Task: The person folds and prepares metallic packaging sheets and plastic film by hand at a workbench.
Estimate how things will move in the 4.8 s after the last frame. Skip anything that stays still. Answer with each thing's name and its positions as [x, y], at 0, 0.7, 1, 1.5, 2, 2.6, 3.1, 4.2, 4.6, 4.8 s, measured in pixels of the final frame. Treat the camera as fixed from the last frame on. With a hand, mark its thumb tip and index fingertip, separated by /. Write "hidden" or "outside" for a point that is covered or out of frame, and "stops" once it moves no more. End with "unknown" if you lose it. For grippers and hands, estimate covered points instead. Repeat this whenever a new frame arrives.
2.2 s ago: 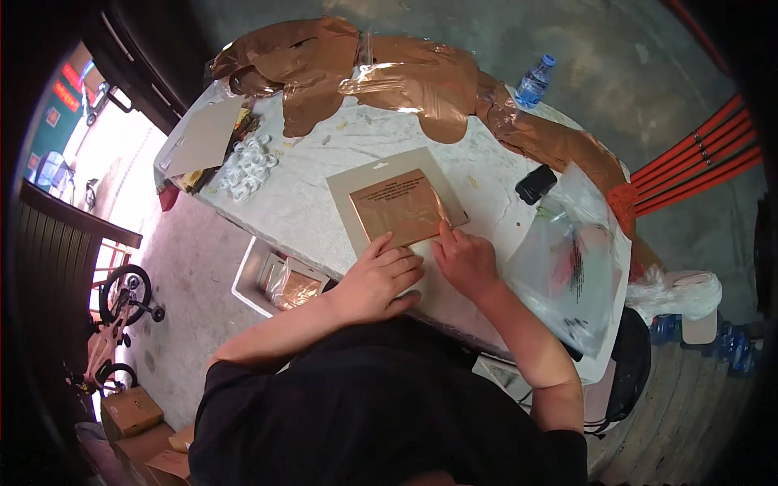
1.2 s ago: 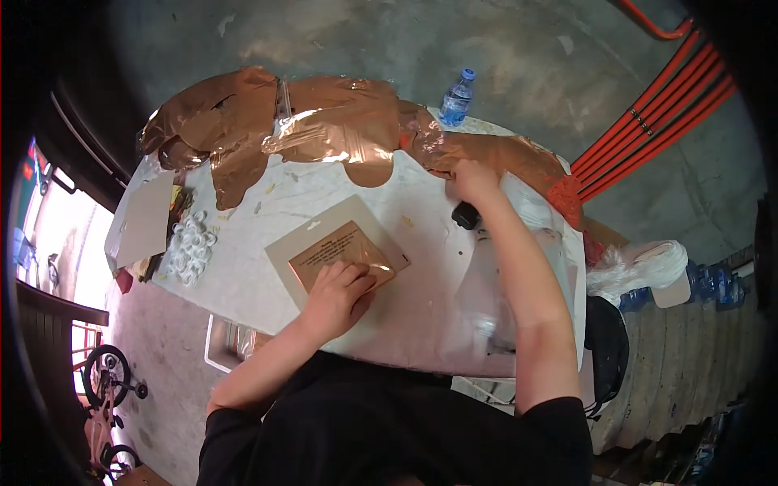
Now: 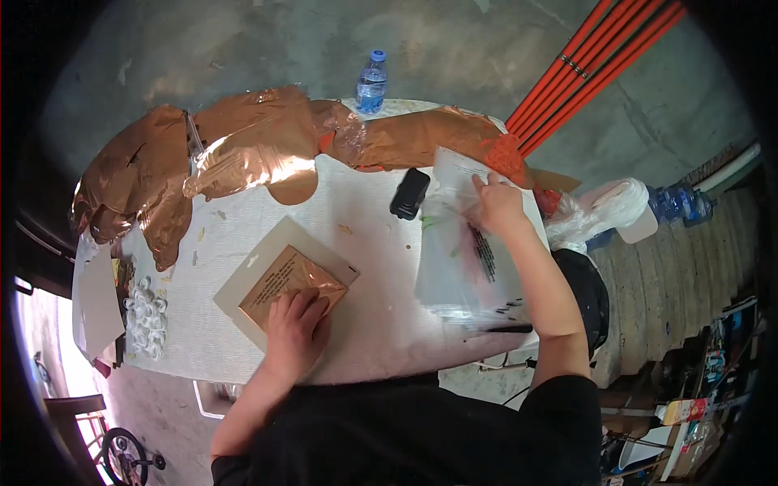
clear plastic bag: [468, 194] [484, 210] [472, 214] [472, 210] stops
left hand: [323, 319]/[325, 302] [324, 320]/[328, 304] [324, 320]/[328, 304] [325, 320]/[327, 303] [314, 310]/[317, 303] [323, 321]/[322, 309] [327, 324]/[326, 311] [308, 330]/[308, 310] stops
right hand: [475, 206]/[481, 189] [507, 192]/[508, 172] [486, 219]/[489, 214] [494, 213]/[499, 213] [386, 303]/[393, 299] [357, 287]/[360, 284] [352, 283]/[351, 281] [338, 328]/[336, 323] [344, 339]/[335, 332] [376, 372]/[369, 364]

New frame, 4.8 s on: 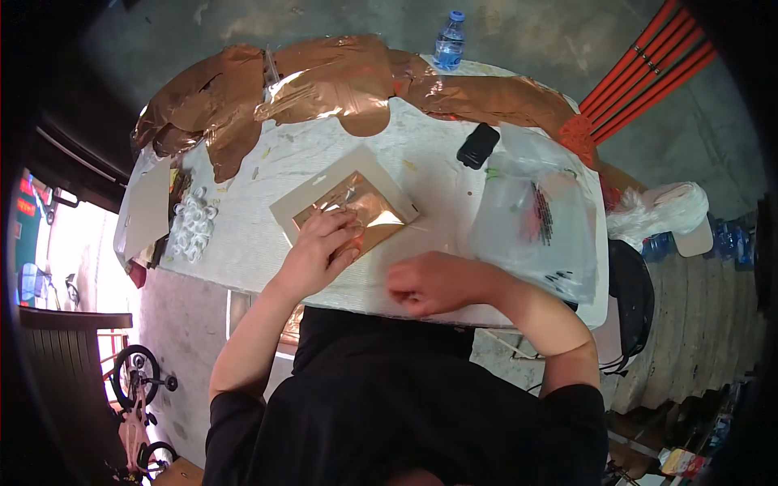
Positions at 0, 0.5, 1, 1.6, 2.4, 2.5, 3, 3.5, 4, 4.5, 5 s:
packet of copper foil with backing card: [346, 207] [350, 211] [342, 235] [336, 236] [331, 239] [331, 241] [339, 209] [352, 204] [268, 243] [244, 334] [284, 321]
left hand: [352, 253]/[358, 232] [354, 265]/[359, 250] [331, 312]/[333, 297] [315, 291]/[312, 286] [306, 296]/[284, 276] [304, 299]/[283, 277] [294, 267]/[276, 243] [292, 244]/[306, 242] [233, 281]/[236, 265] [228, 350]/[231, 340] [268, 338]/[272, 342]
right hand: [412, 306]/[408, 296] [475, 294]/[478, 288] [459, 278]/[464, 271] [405, 253]/[411, 253] [404, 242]/[409, 231] [405, 239]/[409, 226] [404, 237]/[400, 212] [409, 239]/[401, 226] [326, 292]/[317, 270] [324, 260]/[319, 255] [325, 260]/[322, 257]

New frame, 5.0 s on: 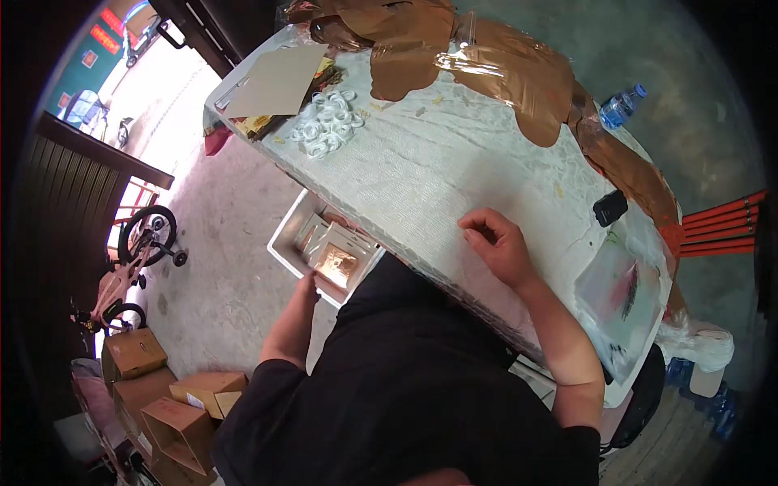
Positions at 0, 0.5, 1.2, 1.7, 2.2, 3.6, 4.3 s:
copper foil letter A balloon: [391, 36] [391, 36] [391, 22] [385, 22] [390, 22] [381, 12] [383, 14]
left hand: [314, 268]/[314, 272] [361, 212]/[362, 231] [390, 90]/[390, 88] [386, 75]/[378, 78] [393, 73]/[386, 71] [389, 51]/[389, 49] [389, 34]/[379, 32]
right hand: [466, 233]/[464, 228] [475, 212]/[477, 190] [468, 220]/[470, 192] [470, 221]/[472, 194] [445, 167]/[444, 150] [413, 52]/[419, 51] [425, 36]/[429, 45]

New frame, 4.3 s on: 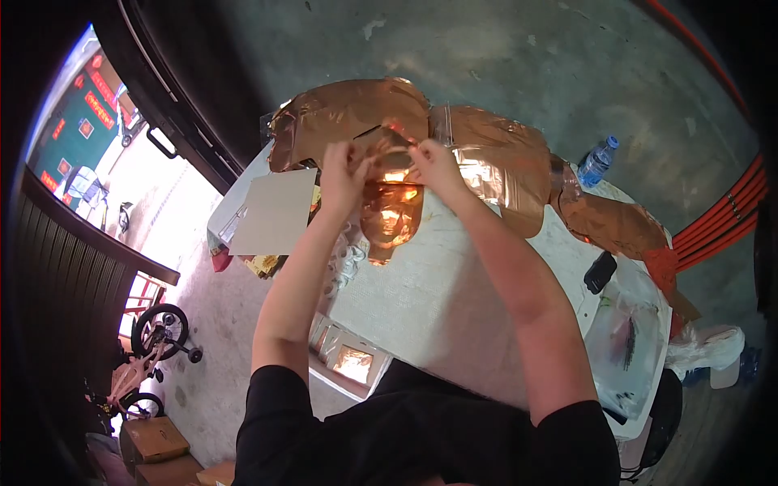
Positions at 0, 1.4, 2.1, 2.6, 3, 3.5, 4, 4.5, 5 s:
copper foil letter A balloon: [362, 128] [522, 267] [491, 316] [476, 308] [477, 306] [477, 307] [477, 309] [488, 312] [493, 309]
copper foil letter E balloon: [496, 164] [496, 164] [496, 164] [494, 154] [492, 156] [483, 155] [488, 158] [543, 165] [544, 172]
left hand: [373, 160]/[364, 157] [464, 225]/[471, 208] [470, 270]/[477, 247] [473, 248]/[480, 232] [473, 248]/[480, 232] [473, 249]/[480, 232] [473, 248]/[479, 232] [473, 247]/[480, 232] [486, 240]/[491, 216]
right hand: [406, 153]/[411, 161] [570, 356]/[561, 352] [521, 270]/[521, 257] [480, 191]/[476, 172] [476, 188]/[480, 158] [482, 172]/[490, 172] [484, 160]/[491, 168] [594, 76]/[595, 87] [578, 117]/[577, 122]

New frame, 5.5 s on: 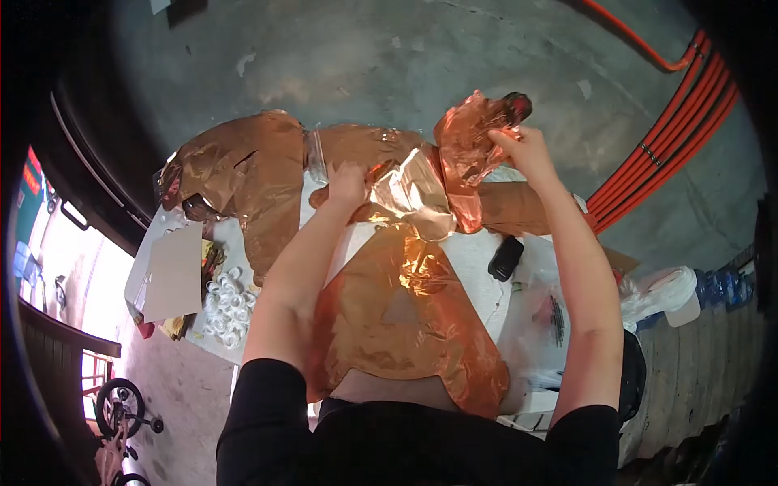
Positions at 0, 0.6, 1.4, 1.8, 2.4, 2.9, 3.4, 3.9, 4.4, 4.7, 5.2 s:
copper foil letter A balloon: [402, 326] [402, 326] [393, 326] [349, 354] [343, 358] [340, 358] [337, 359] [334, 359] [334, 358] [338, 365] [347, 359]
copper foil letter E balloon: [432, 176] [487, 162] [475, 214] [413, 330] [410, 328] [406, 331] [400, 333] [399, 329] [398, 325] [404, 324] [416, 311]
left hand: [369, 185]/[361, 169] [320, 138]/[317, 139] [372, 286]/[380, 272] [359, 334]/[365, 302] [361, 331]/[366, 295] [354, 335]/[357, 299] unknown
right hand: [491, 132]/[493, 139] [661, 118]/[661, 118] [519, 220]/[512, 196] [416, 385]/[404, 378] [385, 345]/[386, 306] unknown

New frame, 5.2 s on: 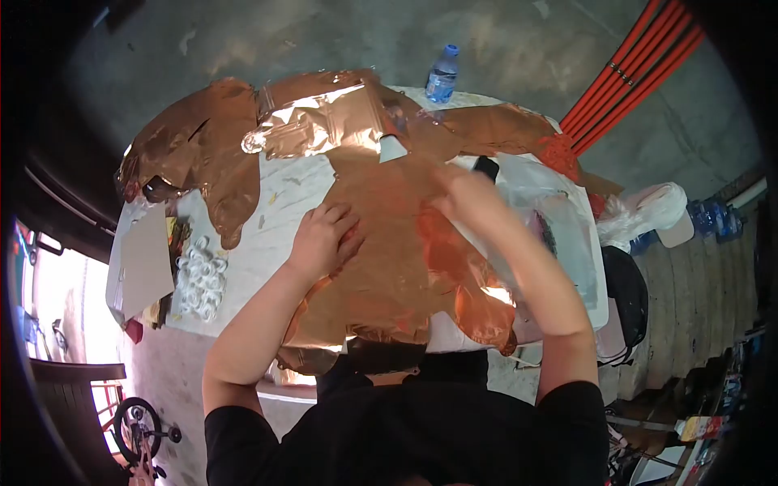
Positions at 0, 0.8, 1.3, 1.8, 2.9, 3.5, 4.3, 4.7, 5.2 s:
copper foil letter A balloon: [331, 310] [316, 308] [317, 311] [316, 312] [312, 317] [309, 317] [308, 321] [308, 315] [310, 312]
copper foil letter E balloon: [389, 237] [389, 232] [391, 233] [390, 232] [387, 231] [385, 228] [385, 229] [382, 225] [380, 223]
long copper foil letter balloon: [489, 129] [500, 111] [476, 125] [471, 125] [466, 122] [467, 125] stops
right hand: [441, 205]/[438, 178] [496, 121]/[497, 120] [468, 145]/[465, 134] [440, 124]/[444, 127] [432, 115]/[432, 108] [429, 121]/[437, 122] [428, 120]/[436, 110] [426, 115]/[434, 110] [431, 103]/[439, 112]

